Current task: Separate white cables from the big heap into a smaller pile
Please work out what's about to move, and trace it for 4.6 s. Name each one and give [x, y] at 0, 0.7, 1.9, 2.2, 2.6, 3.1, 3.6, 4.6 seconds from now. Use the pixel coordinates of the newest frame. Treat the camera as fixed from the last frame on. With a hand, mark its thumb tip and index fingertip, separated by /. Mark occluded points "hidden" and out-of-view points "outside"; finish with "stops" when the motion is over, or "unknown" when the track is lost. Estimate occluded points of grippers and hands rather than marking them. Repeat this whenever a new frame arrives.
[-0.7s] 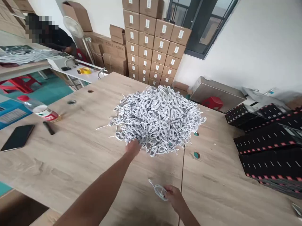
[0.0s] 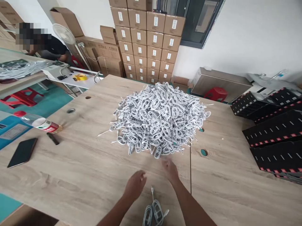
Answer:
coiled white cable: [158, 151] [166, 162] [168, 215] [168, 215] hidden hidden hidden hidden
coiled white cable: hidden [148, 175] [138, 184] [143, 186] [167, 202] hidden hidden hidden
coiled white cable: hidden hidden [170, 149] [170, 154] [174, 211] hidden hidden hidden
left hand: [144, 178]/[147, 176] [145, 181]/[148, 181] [138, 192]/[136, 195] [141, 194]/[139, 197] outside/[172, 206] [176, 219]/[176, 199] [173, 223]/[173, 207] [183, 187]/[181, 187]
right hand: [163, 163]/[163, 164] [168, 165]/[166, 167] [169, 187]/[167, 178] [172, 159]/[172, 160] [177, 162]/[174, 153] [180, 181]/[179, 179] [180, 138]/[179, 141] [204, 192]/[202, 195]

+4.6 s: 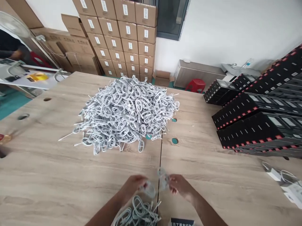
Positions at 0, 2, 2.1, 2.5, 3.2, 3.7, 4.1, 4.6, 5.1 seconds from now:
coiled white cable: hidden [160, 137] [160, 148] [161, 189] hidden hidden hidden hidden hidden
coiled white cable: hidden hidden hidden [138, 136] [135, 149] hidden hidden hidden hidden
coiled white cable: hidden hidden hidden hidden [168, 150] [155, 185] [155, 185] hidden hidden
coiled white cable: hidden hidden hidden hidden hidden hidden [130, 149] [141, 195] hidden
coiled white cable: hidden hidden hidden hidden hidden hidden [154, 138] [156, 188] hidden
left hand: [146, 180]/[146, 181] [149, 205]/[153, 193] [145, 182]/[149, 174] [138, 139]/[140, 133] [133, 148]/[133, 150] [136, 153]/[134, 156] [130, 143]/[128, 149] [139, 181]/[138, 179] [140, 146]/[138, 149]
right hand: [165, 181]/[166, 184] [160, 139]/[161, 139] unknown

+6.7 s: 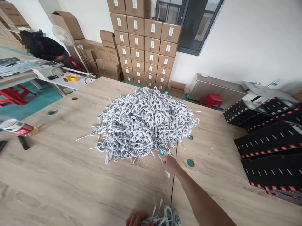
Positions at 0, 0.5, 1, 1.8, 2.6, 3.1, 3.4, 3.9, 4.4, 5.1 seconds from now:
coiled white cable: [166, 166] [180, 214] hidden hidden hidden hidden hidden hidden hidden hidden
coiled white cable: hidden hidden [181, 146] [183, 215] hidden hidden hidden hidden hidden hidden
coiled white cable: hidden hidden hidden hidden [185, 162] [180, 182] [177, 194] stops
coiled white cable: hidden hidden hidden hidden hidden hidden [186, 135] [195, 208] [183, 193] [183, 193]
right hand: [165, 163]/[164, 167] [179, 159]/[178, 159] [180, 145]/[178, 143] [181, 203]/[179, 197] [185, 168]/[182, 164] [179, 143]/[186, 133] [182, 137]/[184, 133] [195, 208]/[187, 196] [177, 151]/[175, 144] [181, 140]/[181, 142]

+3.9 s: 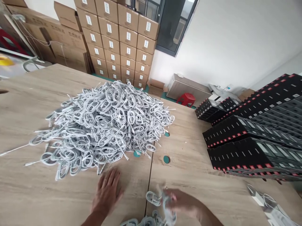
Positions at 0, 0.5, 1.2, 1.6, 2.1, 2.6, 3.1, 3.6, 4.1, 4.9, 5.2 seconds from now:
coiled white cable: [169, 210] [158, 196] [158, 196] hidden hidden hidden hidden hidden hidden hidden hidden
coiled white cable: hidden hidden [160, 142] [157, 195] [158, 194] [158, 194] hidden hidden hidden hidden hidden
coiled white cable: hidden hidden hidden hidden [156, 137] [166, 171] [159, 196] [159, 196] [159, 196] hidden hidden
coiled white cable: hidden hidden hidden hidden hidden hidden hidden [164, 137] [160, 150] hidden hidden
small pile of white cables: hidden hidden hidden hidden hidden hidden [146, 198] [146, 198] [146, 198] outside outside
left hand: [122, 185]/[121, 170] [120, 187]/[120, 172] [123, 188]/[121, 174] [122, 187]/[121, 173] [123, 188]/[120, 174] [122, 186]/[120, 173] [122, 187]/[120, 173] [122, 188]/[120, 175] [122, 188]/[121, 175] outside outside/[162, 225]
right hand: [167, 211]/[161, 200] [154, 152]/[151, 145] [157, 141]/[157, 143] outside/[159, 205] [153, 139]/[155, 138] [162, 173]/[162, 174] [153, 141]/[158, 130] [165, 133]/[162, 132] [159, 150]/[158, 150] [149, 212]/[146, 204] [185, 216]/[179, 208]

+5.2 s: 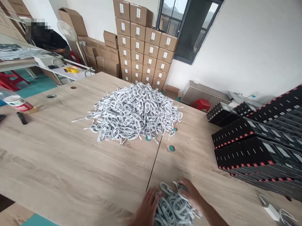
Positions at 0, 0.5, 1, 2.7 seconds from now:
left hand: [159, 224]/[161, 194] [128, 151]/[122, 141] [130, 152]/[123, 146] [131, 152]/[123, 147]

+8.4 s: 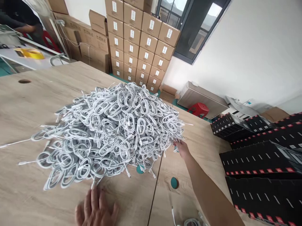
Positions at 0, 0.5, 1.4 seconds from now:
coiled white cable: [177, 146] [186, 159] hidden
right hand: [173, 140]/[173, 141] [180, 154]/[179, 152] [197, 171]/[194, 166]

